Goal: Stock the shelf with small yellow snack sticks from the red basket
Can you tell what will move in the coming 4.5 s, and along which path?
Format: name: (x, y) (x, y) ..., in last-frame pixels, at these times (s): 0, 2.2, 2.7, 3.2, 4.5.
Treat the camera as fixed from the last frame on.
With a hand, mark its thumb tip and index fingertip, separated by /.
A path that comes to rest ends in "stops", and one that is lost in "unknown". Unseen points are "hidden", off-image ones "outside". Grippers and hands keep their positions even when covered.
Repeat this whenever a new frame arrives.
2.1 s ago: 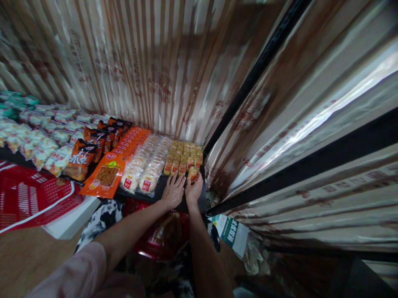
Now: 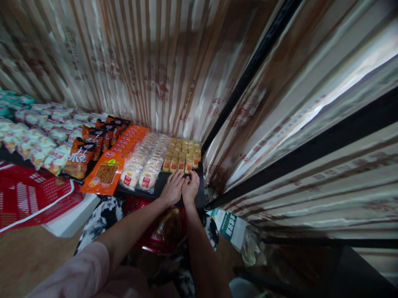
left hand: (182, 188)/(187, 180) (154, 232)/(157, 221) (150, 225)/(154, 211) (150, 222)/(154, 217) (158, 215)/(157, 219)

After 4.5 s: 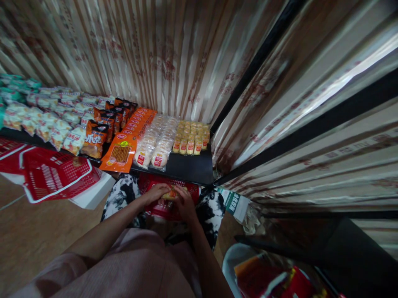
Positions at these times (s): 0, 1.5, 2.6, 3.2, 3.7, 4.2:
small yellow snack stick with red label: (170, 195) (200, 166) (208, 150) (207, 146) stops
left hand: (173, 189)/(171, 193) (194, 171)/(198, 166) (194, 162)/(196, 153) stops
right hand: (177, 197)/(173, 188) (199, 170)/(204, 166) (207, 153)/(212, 150) (207, 150)/(209, 146) (204, 154)/(208, 146) (203, 155)/(208, 147)

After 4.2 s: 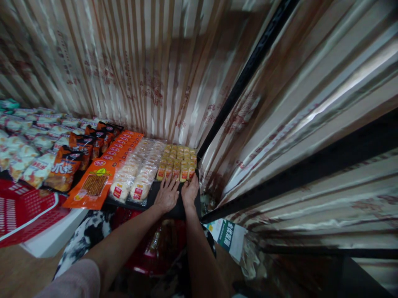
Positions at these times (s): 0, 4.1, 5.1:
right hand: (189, 183)/(194, 173) (150, 240)/(149, 232) unknown

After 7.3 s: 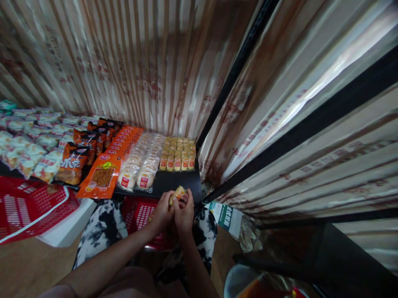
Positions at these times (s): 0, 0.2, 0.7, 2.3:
small yellow snack stick with red label: (178, 195) (180, 192) (187, 184) (163, 168)
left hand: (176, 203)/(176, 194) (177, 202)/(179, 192) (180, 198)/(184, 186) (165, 187)/(163, 174)
right hand: (176, 198)/(187, 189) (180, 194)/(190, 186) (186, 186)/(194, 178) unknown

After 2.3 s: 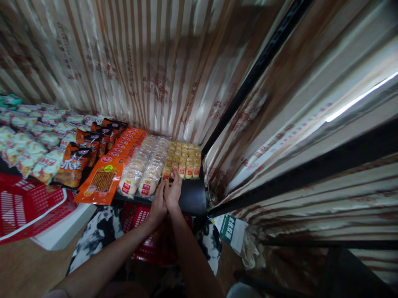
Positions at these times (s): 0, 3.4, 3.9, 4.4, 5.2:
small yellow snack stick with red label: hidden hidden hidden (157, 221) (158, 230)
left hand: (168, 196)/(166, 181) (159, 232)/(160, 229) (157, 231)/(158, 229) (154, 228)/(154, 225) (155, 230)/(155, 227)

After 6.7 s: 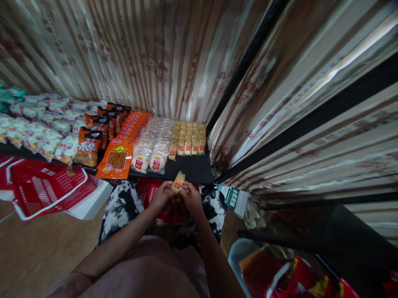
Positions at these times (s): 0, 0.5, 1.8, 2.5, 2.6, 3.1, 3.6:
small yellow snack stick with red label: (178, 182) (182, 172) (181, 154) stops
left hand: (177, 190)/(175, 185) (176, 181)/(178, 174) (177, 175)/(178, 163) stops
right hand: (181, 189)/(180, 183) (183, 178)/(184, 173) (184, 157)/(183, 155) (183, 158)/(186, 152) (183, 158)/(187, 151) (183, 158)/(184, 152) (183, 159)/(184, 154)

